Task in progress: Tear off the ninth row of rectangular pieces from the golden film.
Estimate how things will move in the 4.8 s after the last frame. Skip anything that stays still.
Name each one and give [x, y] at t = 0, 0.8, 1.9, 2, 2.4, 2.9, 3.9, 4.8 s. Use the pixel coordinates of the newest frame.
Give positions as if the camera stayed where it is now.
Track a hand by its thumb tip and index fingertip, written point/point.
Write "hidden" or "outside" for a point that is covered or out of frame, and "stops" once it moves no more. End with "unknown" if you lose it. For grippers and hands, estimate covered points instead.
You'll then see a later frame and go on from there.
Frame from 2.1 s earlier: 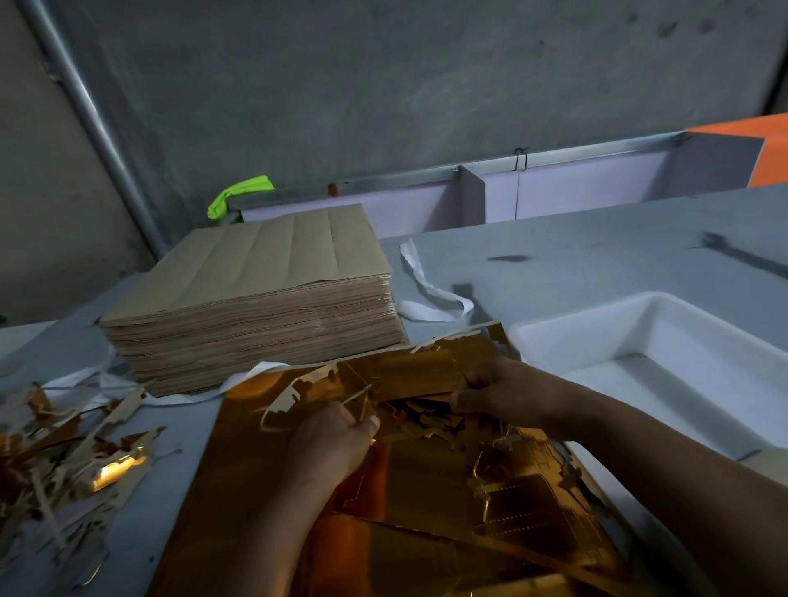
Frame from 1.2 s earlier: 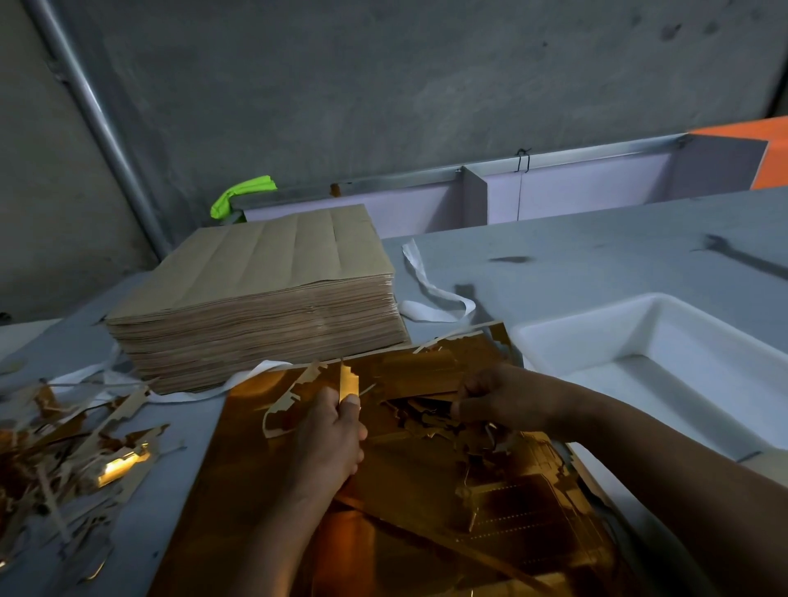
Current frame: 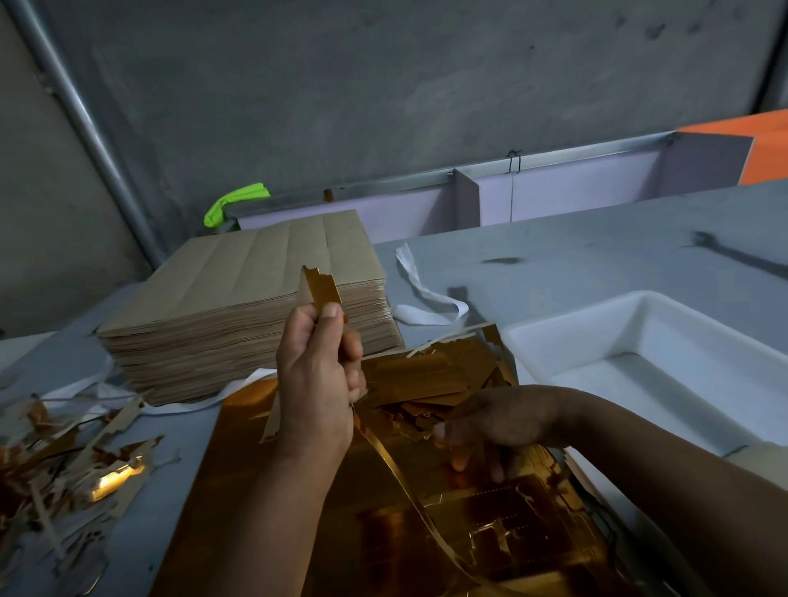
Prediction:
golden film waste strip: [323, 314] [361, 253] [370, 271] [364, 277] [342, 375] [335, 407] [325, 412] [331, 401]
single golden rectangular piece: hidden hidden [462, 437] [458, 437] [450, 449] [457, 449] [449, 395] [449, 379]
left hand: [330, 305]/[347, 321] [374, 242]/[393, 255] [380, 264]/[399, 281] [375, 272]/[392, 289] [374, 345]/[371, 349] [396, 412]/[398, 416] [376, 417]/[376, 415] [443, 437]/[434, 445]
right hand: [432, 423]/[438, 442] [438, 376]/[426, 440] [451, 404]/[453, 418] [448, 407]/[447, 417] [440, 399]/[453, 411] [443, 397]/[457, 410] [453, 347]/[455, 367] [462, 332]/[458, 347]

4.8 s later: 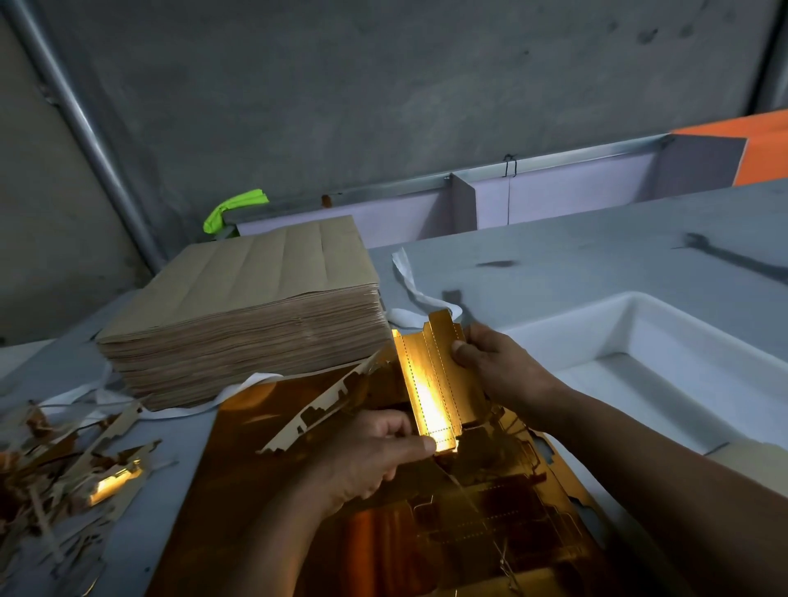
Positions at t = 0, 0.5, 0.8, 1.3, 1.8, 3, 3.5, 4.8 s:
golden film waste strip: [323, 404] [323, 406] [323, 407] [323, 408] [322, 409] [316, 416] [312, 409] [282, 435]
single golden rectangular piece: [438, 380] [440, 382] [440, 383] [443, 375] [442, 375] [453, 342] [459, 337] [473, 329]
left hand: [432, 438]/[424, 446] [436, 450]/[432, 453] [432, 450]/[429, 454] [421, 456]/[422, 457] [410, 470]/[413, 470] [476, 501]/[477, 490] [357, 465]/[360, 464] [384, 425]/[386, 420]
right hand: [452, 334]/[448, 350] [452, 336]/[450, 353] [452, 337]/[450, 352] [455, 332]/[451, 347] [453, 331]/[449, 346] [474, 317]/[471, 334] [477, 315]/[472, 333] [487, 312]/[467, 324]

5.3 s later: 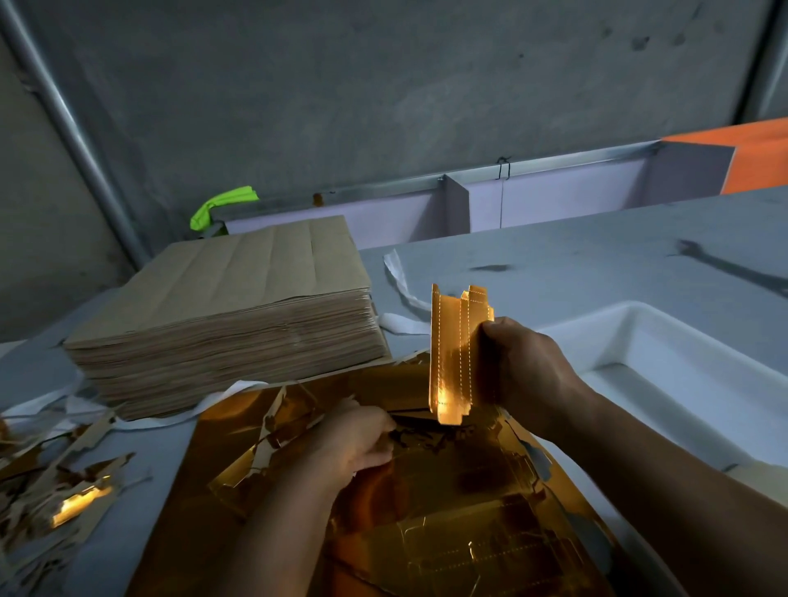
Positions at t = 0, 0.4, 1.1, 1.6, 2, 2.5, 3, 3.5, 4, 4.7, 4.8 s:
single golden rectangular piece: [461, 353] [455, 461] [471, 489] [476, 489] [475, 491] [466, 468] [470, 368] [428, 430] [425, 445] [378, 458] [373, 461]
stack of golden rectangular pieces: [416, 406] [417, 392] [424, 393] [428, 391] [425, 386] [418, 379] [387, 416] [408, 499] [427, 497] [395, 492] [393, 493]
left hand: [391, 429]/[376, 413] [399, 414]/[400, 414] [415, 401]/[411, 403] [428, 396]/[416, 401] [421, 403]/[417, 404] [407, 391]/[410, 397] [384, 426]/[375, 420] [402, 478]/[413, 467] [427, 475]/[431, 461] [372, 478]/[365, 455] [367, 480]/[361, 456]
right hand: [484, 327]/[465, 342] [440, 397]/[440, 420] [443, 431]/[445, 450] [443, 430]/[447, 442] [447, 427]/[450, 445] [434, 395]/[425, 413] [482, 332]/[462, 347] [435, 378]/[443, 397] [426, 396]/[440, 416] [450, 393]/[425, 399] [444, 398]/[428, 405]

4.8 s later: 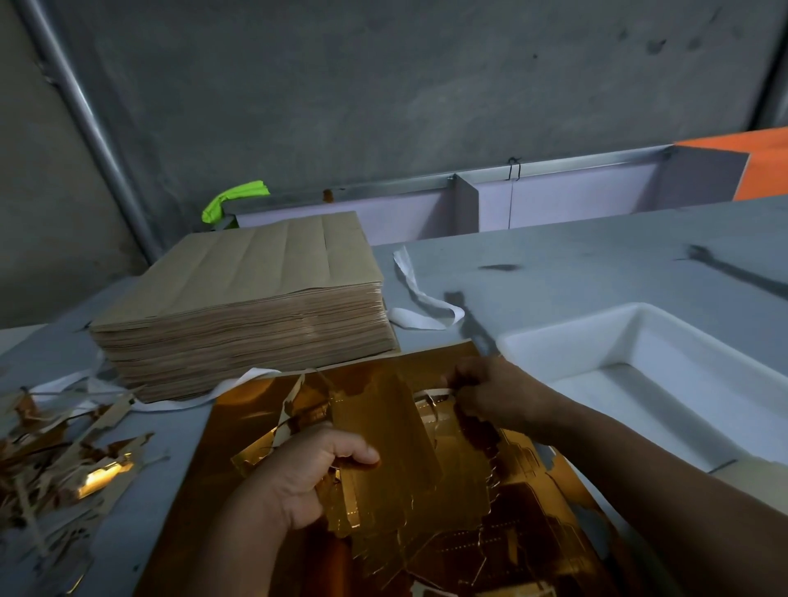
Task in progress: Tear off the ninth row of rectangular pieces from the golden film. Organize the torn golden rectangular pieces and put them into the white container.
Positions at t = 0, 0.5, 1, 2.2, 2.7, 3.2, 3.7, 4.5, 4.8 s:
single golden rectangular piece: [384, 446] [346, 436] hidden hidden hidden hidden hidden hidden hidden
stack of golden rectangular pieces: [404, 474] [365, 457] [298, 376] [436, 366] stops
left hand: [379, 462]/[372, 441] [338, 451]/[340, 441] [297, 386]/[285, 381] [436, 378]/[434, 371] [381, 372]/[389, 357] [379, 378]/[369, 366] [314, 366]/[312, 364] [343, 365]/[330, 360] [327, 366]/[319, 364]
right hand: [453, 389]/[438, 395] [470, 360]/[455, 368] [445, 381]/[442, 396] [445, 355]/[442, 348] [449, 351]/[445, 341] [466, 321]/[449, 347] [468, 319]/[451, 334] [468, 319]/[450, 347] [466, 321]/[452, 337]

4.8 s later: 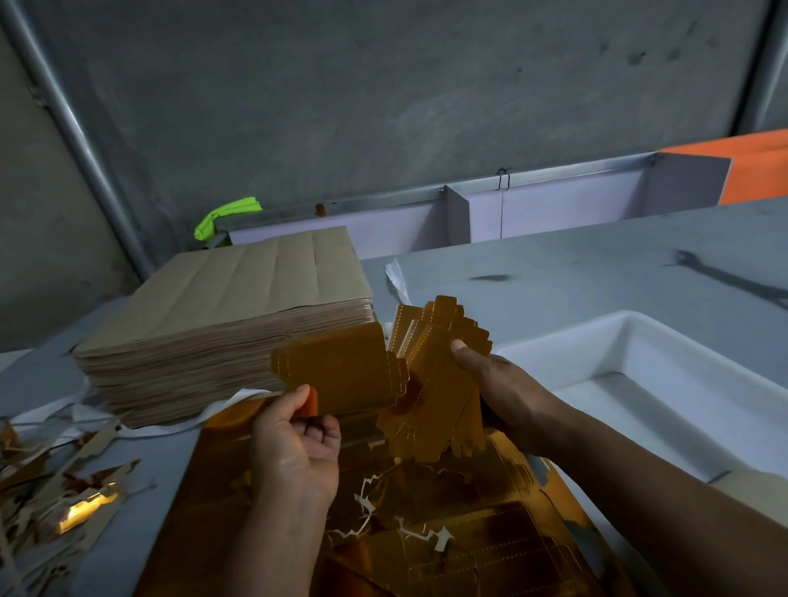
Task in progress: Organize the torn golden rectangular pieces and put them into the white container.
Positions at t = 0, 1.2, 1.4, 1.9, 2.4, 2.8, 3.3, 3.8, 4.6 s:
stack of golden rectangular pieces: [428, 379] [425, 370] [428, 370] [429, 395] [431, 421] [430, 417] [405, 381] [413, 385] [426, 413]
left hand: [314, 387]/[306, 385] [410, 405]/[400, 400] [427, 406]/[419, 405] [363, 369]/[359, 378] [441, 406]/[432, 415] [442, 386]/[446, 397] [426, 402]/[405, 396] [432, 407]/[395, 391] [362, 361]/[371, 354]
right hand: [454, 337]/[441, 352] [459, 329]/[445, 357] [445, 341]/[434, 359] [434, 358]/[430, 362] [433, 348]/[424, 357] [431, 349]/[418, 353] [432, 399]/[417, 390] [436, 405]/[423, 396] [442, 404]/[429, 398]

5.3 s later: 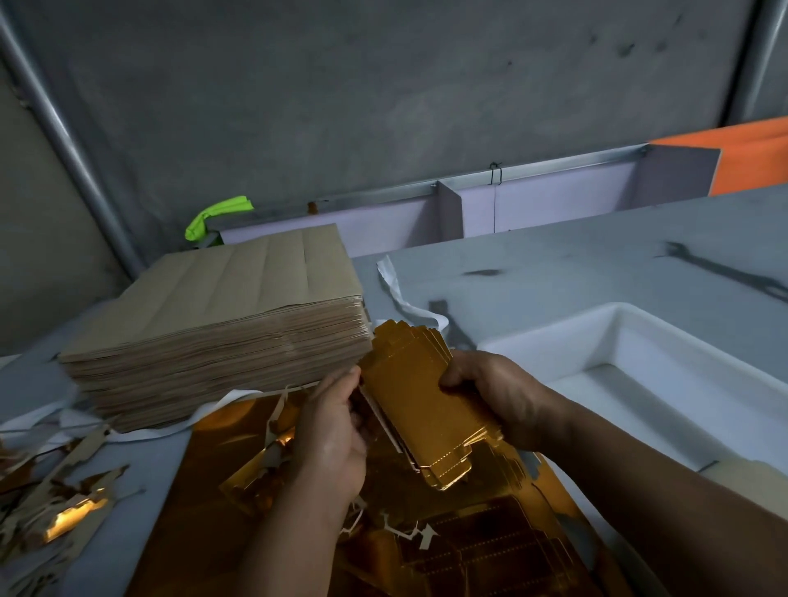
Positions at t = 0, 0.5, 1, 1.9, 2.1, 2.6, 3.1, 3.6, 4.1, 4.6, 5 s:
stack of golden rectangular pieces: [425, 401] [432, 396] [419, 401] [428, 390] [427, 391] [426, 385] [424, 381] [416, 389] [419, 402] [411, 401] [403, 399]
left hand: [355, 368]/[363, 362] [392, 380]/[388, 362] [407, 389]/[404, 379] [356, 395]/[373, 407] [356, 393]/[375, 408] [370, 403]/[382, 422] [377, 413]/[385, 428] [375, 393]/[393, 406] [403, 401]/[406, 389] [389, 396]/[387, 389] [370, 396]/[369, 393]
right hand: [439, 379]/[426, 376] [447, 377]/[436, 381] [433, 341]/[413, 374] [441, 346]/[431, 351] [438, 346]/[430, 351] [443, 351]/[429, 343] [443, 351]/[428, 338] [437, 368]/[421, 352] [440, 366]/[419, 358] [439, 373]/[422, 365] [437, 368]/[422, 356]

